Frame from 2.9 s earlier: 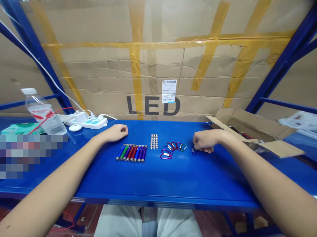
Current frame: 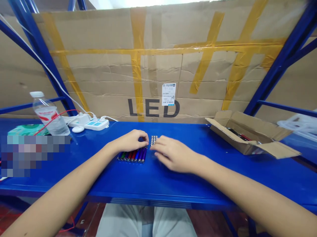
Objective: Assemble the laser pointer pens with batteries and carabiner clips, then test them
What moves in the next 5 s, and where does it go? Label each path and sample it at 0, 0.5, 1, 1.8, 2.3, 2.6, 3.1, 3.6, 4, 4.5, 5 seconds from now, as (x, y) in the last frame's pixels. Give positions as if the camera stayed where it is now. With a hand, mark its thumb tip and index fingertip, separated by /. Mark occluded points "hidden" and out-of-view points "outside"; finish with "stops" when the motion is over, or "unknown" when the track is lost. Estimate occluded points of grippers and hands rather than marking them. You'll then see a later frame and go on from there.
purple laser pointer pen: (145, 154) (145, 152) (155, 147) (170, 140) (168, 143) stops
left hand: (148, 143)/(148, 145) (147, 143)/(146, 146) (147, 138)/(150, 140) (152, 134)/(159, 137) (148, 137)/(158, 139) (146, 136)/(155, 137) (149, 137)/(158, 139) (148, 138)/(158, 140) (146, 135)/(150, 138) (143, 137)/(143, 138) (145, 137)/(146, 138)
right hand: (156, 153)/(151, 152) (149, 169)/(144, 167) (159, 171)/(158, 173) (175, 141)/(170, 139) (172, 144)/(167, 142) stops

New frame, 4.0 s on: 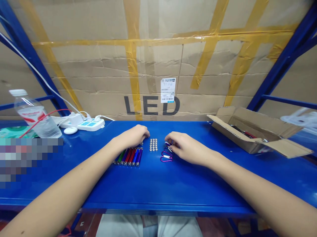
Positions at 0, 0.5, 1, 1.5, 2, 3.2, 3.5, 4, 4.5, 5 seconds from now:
silver button battery: hidden hidden hidden hidden hidden (145, 134) (145, 134) (145, 134) (144, 134) (169, 139)
left hand: (145, 136)/(149, 139) (141, 138)/(142, 139) (143, 137)/(145, 138) (146, 136)/(145, 136) (146, 138)/(148, 138) (152, 166)/(155, 169) (154, 167)/(160, 167) (145, 132)/(147, 131) (144, 133)/(143, 134) (168, 140)/(168, 141)

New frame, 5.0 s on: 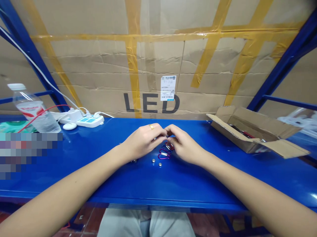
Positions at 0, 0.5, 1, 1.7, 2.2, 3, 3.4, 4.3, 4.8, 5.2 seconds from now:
silver button battery: hidden hidden hidden (144, 130) (155, 129) hidden hidden hidden hidden hidden
silver button battery: (147, 130) (147, 130) (147, 130) (147, 130) hidden hidden (146, 131) (149, 127) (161, 133) hidden
left hand: (165, 137)/(166, 138) (164, 138)/(165, 139) (156, 132)/(159, 129) (143, 131)/(144, 132) (154, 130)/(155, 129) (148, 127)/(155, 126) (143, 132)/(148, 132) (150, 129)/(153, 124) (161, 134)/(164, 131) (163, 134)/(165, 135)
right hand: (170, 138)/(166, 138) (166, 138)/(165, 136) (166, 140)/(165, 137) (168, 141)/(163, 141) (167, 139)/(163, 137) (167, 138)/(164, 136) (166, 139)/(162, 138) (166, 138)/(162, 136) (165, 137)/(162, 137) (164, 138)/(162, 136)

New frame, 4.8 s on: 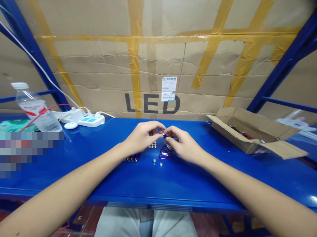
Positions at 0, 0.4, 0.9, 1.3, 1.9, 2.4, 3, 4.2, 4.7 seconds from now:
purple laser pointer pen: (165, 136) (166, 136) (166, 135) (166, 134) (142, 112) (130, 110) (156, 127) (161, 136) (162, 134)
silver pen end cap: (141, 140) (141, 140) (141, 140) (141, 140) (141, 140) (141, 140) (167, 130) (164, 136) (164, 134)
left hand: (162, 135)/(165, 131) (164, 134)/(167, 135) (162, 136)/(170, 130) (166, 146)/(171, 128) (147, 121)/(144, 104) (136, 115)/(132, 104) (155, 132)/(164, 123) (160, 138)/(161, 139) (162, 133)/(163, 138)
right hand: (166, 137)/(164, 137) (165, 138)/(163, 137) (165, 138)/(166, 133) (165, 137)/(165, 131) (164, 139)/(162, 134) (142, 139)/(141, 140) (168, 128)/(169, 131) (162, 135)/(167, 139) (164, 132)/(168, 135)

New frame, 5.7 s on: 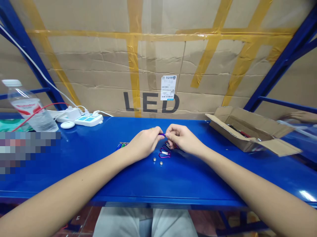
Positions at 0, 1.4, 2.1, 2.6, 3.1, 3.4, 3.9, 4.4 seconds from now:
left hand: (162, 136)/(161, 137) (165, 139)/(161, 139) (163, 136)/(161, 142) (164, 137)/(164, 139) (163, 133)/(164, 138) (163, 137)/(162, 140) (165, 136)/(163, 140) (166, 139)/(165, 144)

